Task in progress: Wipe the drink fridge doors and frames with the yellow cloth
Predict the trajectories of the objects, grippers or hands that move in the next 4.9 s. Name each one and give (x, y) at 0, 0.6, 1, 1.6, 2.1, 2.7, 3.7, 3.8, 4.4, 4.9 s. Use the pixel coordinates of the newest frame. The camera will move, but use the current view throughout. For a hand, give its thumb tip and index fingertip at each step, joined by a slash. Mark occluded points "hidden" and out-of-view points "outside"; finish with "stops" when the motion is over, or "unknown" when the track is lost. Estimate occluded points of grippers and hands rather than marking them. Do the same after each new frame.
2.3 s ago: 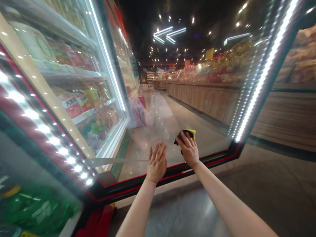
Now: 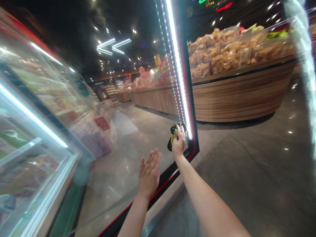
yellow and black cloth: (176, 135) (183, 146) (184, 149) (175, 156) (172, 163) (154, 173) (141, 202) (145, 199) (124, 220) outside
left hand: (155, 169)/(160, 154) (161, 170)/(165, 156) (163, 175)/(167, 160) (144, 198)/(149, 181) (123, 222)/(126, 204) outside/(100, 227) outside outside outside outside
right hand: (176, 135)/(177, 128) (183, 141)/(183, 136) (184, 148)/(186, 141) (174, 158)/(177, 148) (168, 166)/(172, 154) (154, 186)/(146, 175) (142, 216)/(129, 228) (145, 213)/(134, 223) outside outside

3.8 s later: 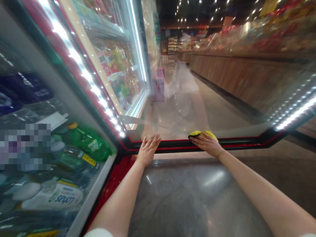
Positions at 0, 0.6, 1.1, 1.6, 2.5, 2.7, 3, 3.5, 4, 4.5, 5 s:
yellow and black cloth: (202, 136) (185, 137) (169, 138) (151, 133) (147, 139) (150, 132) (147, 132) (159, 124) (176, 128) (193, 130) (210, 123)
left hand: (152, 149)/(162, 139) (141, 154)/(150, 141) (136, 157)/(142, 143) (129, 159)/(132, 143) (126, 160)/(126, 145) (125, 159)/(125, 145) (130, 158)/(132, 143) (136, 155)/(139, 141) (147, 148)/(152, 135) (171, 134)/(182, 124) (188, 134)/(200, 124)
right hand: (198, 143)/(189, 143) (182, 145)/(174, 146) (166, 146)/(158, 149) (147, 143)/(139, 143) (144, 148)/(139, 149) (146, 143)/(139, 142) (144, 143)/(138, 141) (156, 135)/(149, 133) (174, 136)/(165, 135) (193, 135)/(183, 135) (211, 130)/(201, 126)

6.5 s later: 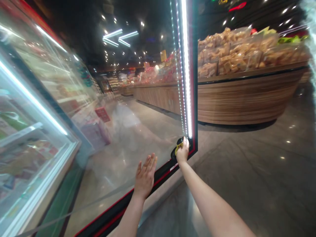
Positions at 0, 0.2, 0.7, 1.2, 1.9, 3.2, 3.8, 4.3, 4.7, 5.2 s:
yellow and black cloth: (180, 147) (180, 143) (175, 128) (168, 125) (166, 134) (111, 165) (53, 184) outside outside outside
left hand: (150, 172)/(157, 159) (155, 168)/(162, 155) (154, 167)/(162, 154) (144, 166)/(149, 152) (120, 177)/(121, 162) outside/(28, 218) outside outside outside unknown
right hand: (181, 145)/(183, 135) (182, 142)/(186, 136) (177, 129)/(180, 121) (169, 132)/(167, 121) (165, 143)/(162, 128) (112, 177)/(93, 173) (58, 204)/(25, 200) outside outside outside

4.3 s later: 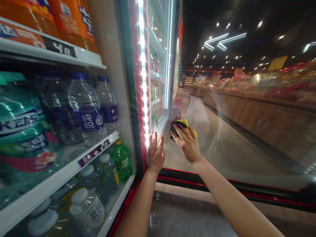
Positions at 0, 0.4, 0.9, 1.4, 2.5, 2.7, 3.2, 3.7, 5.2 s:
yellow and black cloth: (182, 129) (167, 130) (162, 118) (175, 128) (215, 109) (249, 115) (267, 113) (297, 114) outside
left hand: (160, 149)/(164, 136) (151, 150)/(151, 137) (147, 147)/(145, 133) (154, 143)/(153, 130) (188, 130)/(192, 114) (198, 131)/(207, 115) (229, 126)/(251, 110) (256, 131)/(286, 118) (286, 121)/outside
right hand: (176, 141)/(170, 134) (162, 141)/(157, 137) (154, 130)/(150, 125) (167, 133)/(160, 125) (213, 122)/(205, 111) (234, 124)/(233, 109) (253, 119)/(262, 105) (292, 123)/(289, 109) outside

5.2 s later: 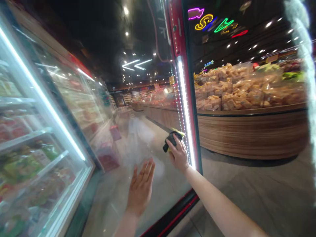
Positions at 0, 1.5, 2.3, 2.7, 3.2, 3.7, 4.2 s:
yellow and black cloth: (173, 140) (139, 164) (79, 218) outside outside outside outside
left hand: (147, 180)/(154, 164) outside/(68, 210) outside outside outside outside outside
right hand: (174, 148)/(168, 139) (133, 178)/(122, 172) (77, 231)/(52, 234) outside outside outside outside

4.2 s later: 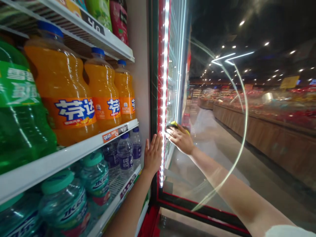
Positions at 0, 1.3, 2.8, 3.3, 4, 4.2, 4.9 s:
yellow and black cloth: (176, 129) (215, 117) (271, 124) (287, 117) outside outside outside
left hand: (159, 149)/(163, 137) (184, 141)/(189, 127) (273, 143)/(286, 129) (291, 137)/(305, 125) outside outside outside
right hand: (169, 140)/(165, 139) (210, 131)/(203, 122) outside outside outside outside outside

